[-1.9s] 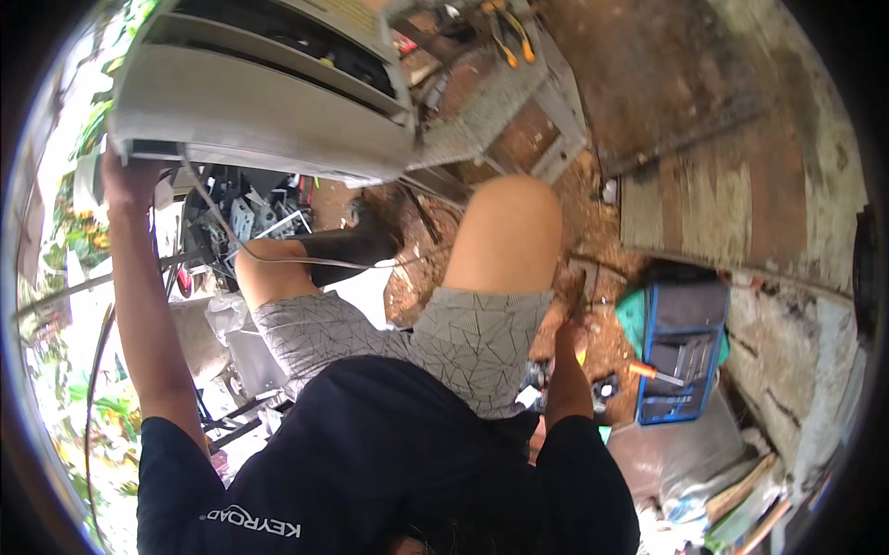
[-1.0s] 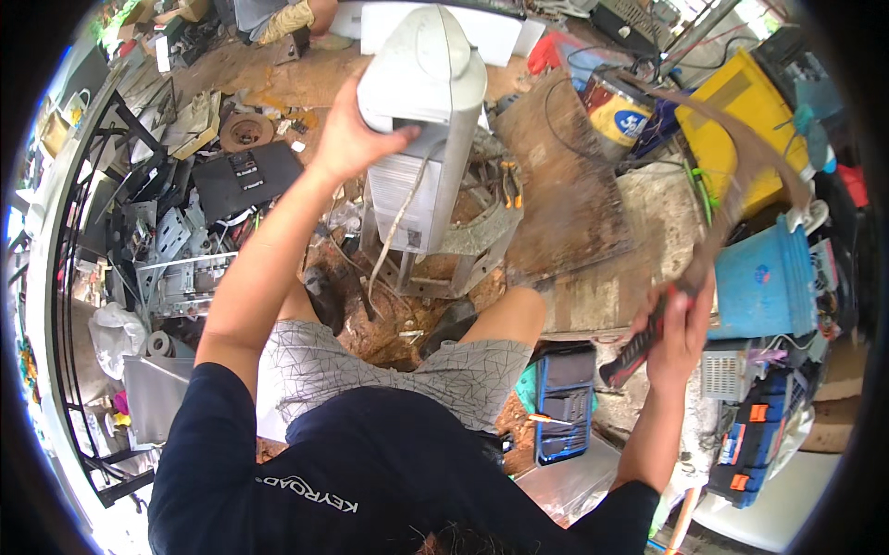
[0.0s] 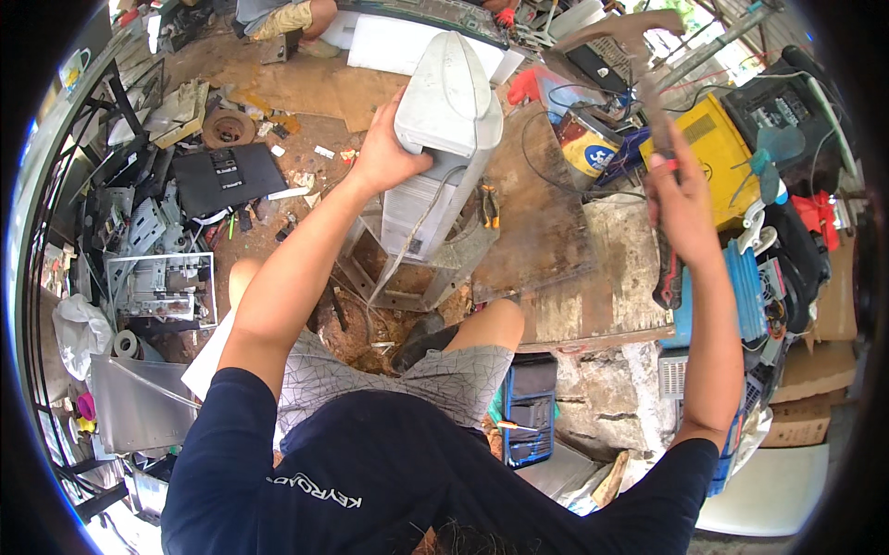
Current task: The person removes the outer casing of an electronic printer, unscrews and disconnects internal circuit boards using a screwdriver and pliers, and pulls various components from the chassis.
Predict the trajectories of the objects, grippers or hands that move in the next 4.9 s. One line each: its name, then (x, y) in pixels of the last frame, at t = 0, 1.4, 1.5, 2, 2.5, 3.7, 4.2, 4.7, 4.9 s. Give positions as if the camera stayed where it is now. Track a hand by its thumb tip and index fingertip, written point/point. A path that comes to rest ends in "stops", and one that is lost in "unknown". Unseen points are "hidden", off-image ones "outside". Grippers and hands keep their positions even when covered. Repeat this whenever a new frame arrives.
claw hammer with red and black grip: (658, 139) (743, 200) (717, 244) (498, 425) (477, 410) hidden hidden hidden hidden
gray plastic casing frame: (479, 146) (519, 242) stops
flat black plastic plate: hidden (475, 231) (475, 231) (475, 231) (475, 231) (468, 217) (507, 241) (451, 277) (374, 274)
left hand: (426, 152)/(408, 87) (415, 151)/(414, 106) (412, 151)/(411, 104) (379, 145)/(383, 112) (369, 139)/(369, 103) (387, 195)/(356, 132) (419, 270)/(397, 211) (425, 303)/(426, 283) (344, 293)/(343, 275)
right hand: (648, 160)/(656, 124) (729, 197)/(727, 183) (705, 245)/(704, 231) (496, 441)/(504, 433) (488, 425)/(490, 416) (470, 227)/(474, 220) (528, 254)/(525, 243) (451, 289)/(459, 262) (416, 291)/(410, 269)

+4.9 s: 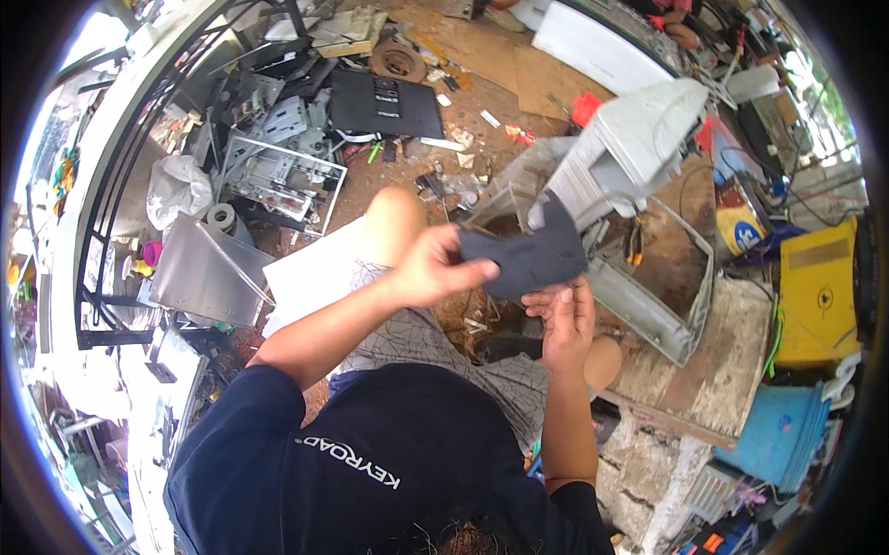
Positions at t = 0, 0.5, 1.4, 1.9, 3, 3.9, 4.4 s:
gray electronic typewriter: (621, 150) (621, 150) (631, 171) (586, 126) (531, 120) (514, 134) (501, 121)
gray plastic casing frame: (650, 284) (650, 284) (639, 285) (670, 281) (688, 342) (582, 54) outside
flat black plastic plate: (528, 257) (359, 198) hidden hidden hidden hidden hidden
keyboard panel with cream keys: hidden hidden hidden (633, 112) (582, 89) (547, 98) (500, 69)
left hand: (487, 261)/(494, 242) (354, 191)/(351, 198) (665, 159)/(650, 78) (563, 43)/(548, 46) (465, 37)/(470, 60) (455, 102)/(447, 107) (454, 113)/(439, 119)
right hand: (558, 293)/(559, 267) (515, 329)/(521, 313) (663, 335)/(656, 334) (686, 324)/(691, 323) (696, 421)/(698, 408) (654, 76)/(639, 70) outside

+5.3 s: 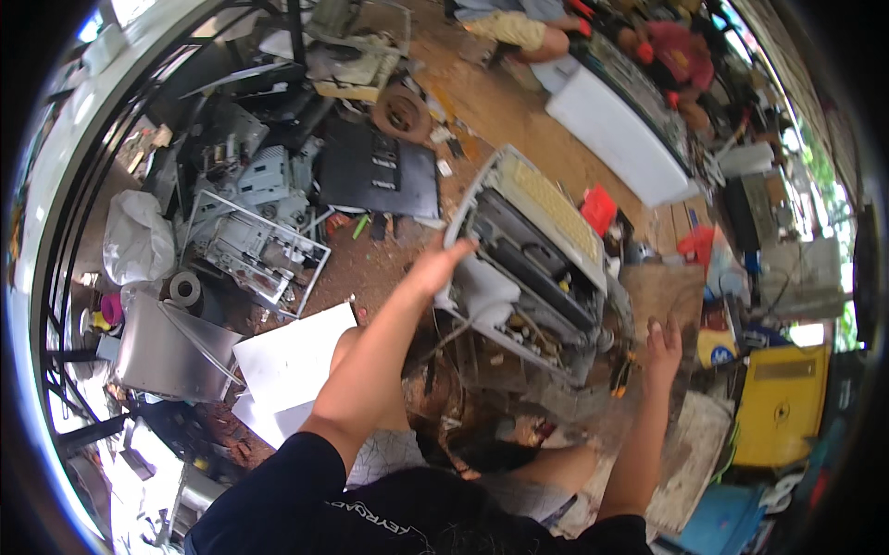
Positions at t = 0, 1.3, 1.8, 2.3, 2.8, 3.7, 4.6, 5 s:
gray electronic typewriter: (531, 264) (522, 279) (531, 279) (526, 283) (512, 277) (555, 356) (583, 341) (588, 360)
orange and black pliers: (624, 375) (624, 375) (624, 375) (623, 360) (544, 486) hidden hidden hidden
keyboard panel with cream keys: (549, 208) hidden (561, 220) (555, 221) (539, 217) (545, 292) (539, 321) (554, 354)
left hand: (471, 241)/(452, 229) (474, 222)/(477, 226) (458, 213)/(460, 221) (432, 225)/(439, 231) (408, 226)/(415, 234) (508, 391)/(509, 380) (599, 452)/(590, 448) (571, 354)/(609, 335)
right hand: (657, 323)/(665, 312) (590, 241)/(584, 205) (591, 284)/(615, 251) (616, 371)/(636, 371) (536, 489)/(549, 488) (593, 417)/(566, 398) (641, 393)/(643, 378) (622, 404)/(639, 424)

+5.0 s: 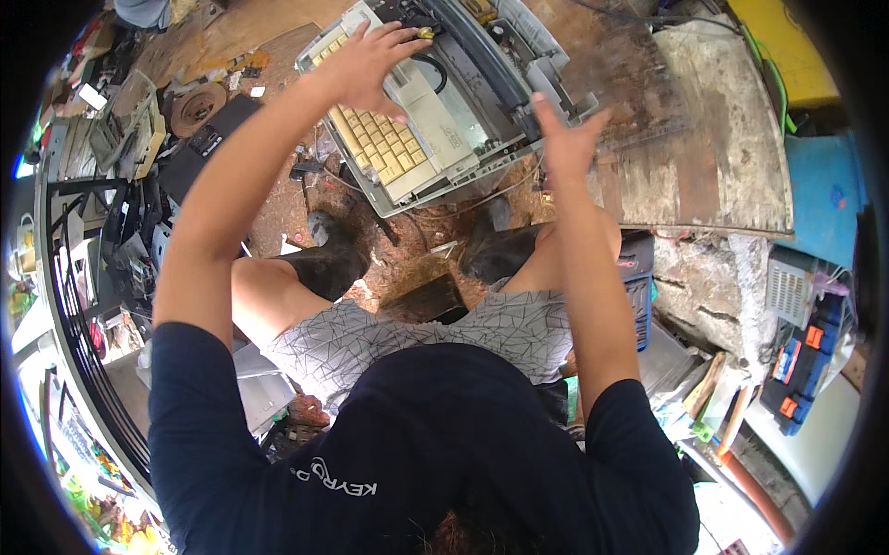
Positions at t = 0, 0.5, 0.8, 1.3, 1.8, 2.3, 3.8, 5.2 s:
gray electronic typewriter: (451, 86) (454, 91) (442, 86) (438, 78) (435, 65) stops
keyboard panel with cream keys: (389, 118) (369, 123) (318, 145) (309, 145) (324, 160) (324, 160) (338, 169) (327, 165)
green circuit board: hidden hidden hidden hidden hidden (346, 64) hidden (350, 99)
left hand: (401, 101)/(418, 45) (339, 123)/(347, 80) (271, 150)/(283, 130) (272, 156)/(285, 123) (355, 99)/(339, 96) (348, 71)/(320, 93) (307, 118)/(307, 110) (285, 142)/(266, 124)
right hand: (540, 93)/(610, 104) (535, 83)/(595, 82) (538, 82)/(595, 84) (534, 90)/(600, 77) (383, 108)/(402, 68) (383, 109)/(401, 68) (385, 214)/(405, 139) (373, 128)/(387, 85)

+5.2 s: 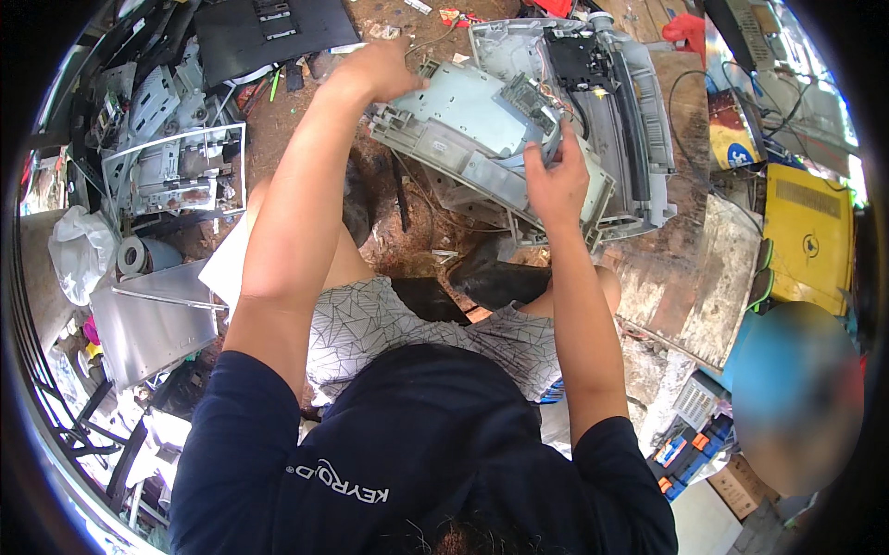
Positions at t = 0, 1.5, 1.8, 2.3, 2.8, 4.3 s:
keyboard panel with cream keys: (479, 150) (486, 148) (496, 159) (505, 160) (513, 162) (495, 167)
green circuit board: (525, 104) (516, 97) (512, 95) (510, 81) (515, 86) (517, 79)
left hand: (418, 81)/(403, 44) (417, 76)/(405, 50) (507, 87)/(483, 48) (511, 81)/(484, 44) (514, 78)/(495, 43) (522, 91)/(496, 51)
right hand: (531, 147)/(564, 122) (527, 166)/(540, 135) (525, 164)/(540, 131) (600, 154)/(602, 139) (558, 138)/(578, 120) (539, 106)/(544, 111)

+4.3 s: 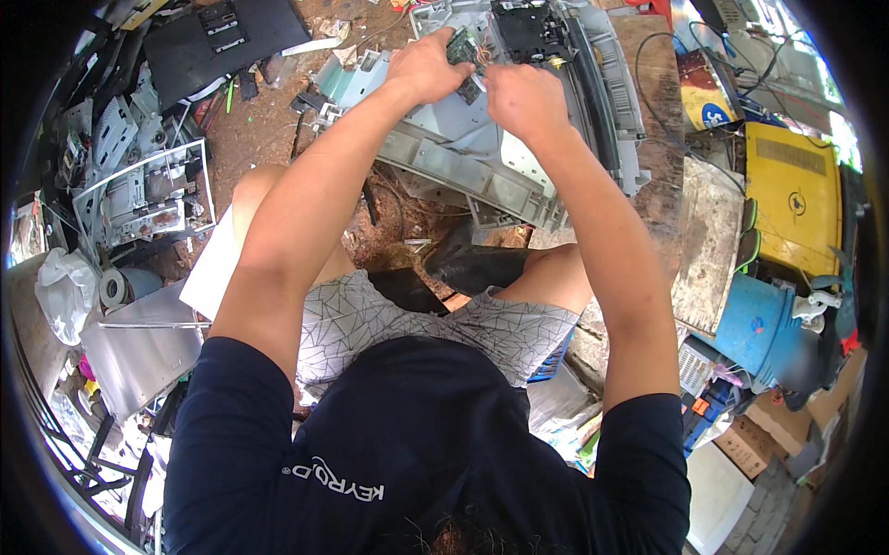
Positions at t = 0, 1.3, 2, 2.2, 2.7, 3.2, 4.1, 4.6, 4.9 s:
left hand: (472, 70)/(442, 32) (460, 64)/(439, 37) (459, 61)/(447, 39) (459, 62)/(446, 42) (456, 61)/(447, 42) (456, 62)/(445, 45) (471, 49)/(458, 51) (447, 42)/(448, 45) (440, 43)/(442, 35)
right hand: (490, 83)/(497, 87) (470, 116)/(485, 103) (497, 91)/(472, 95) (482, 95)/(462, 103) (480, 97)/(458, 108) (481, 98)/(462, 107) (496, 90)/(495, 82) (497, 80)/(493, 77) (495, 80)/(490, 76)

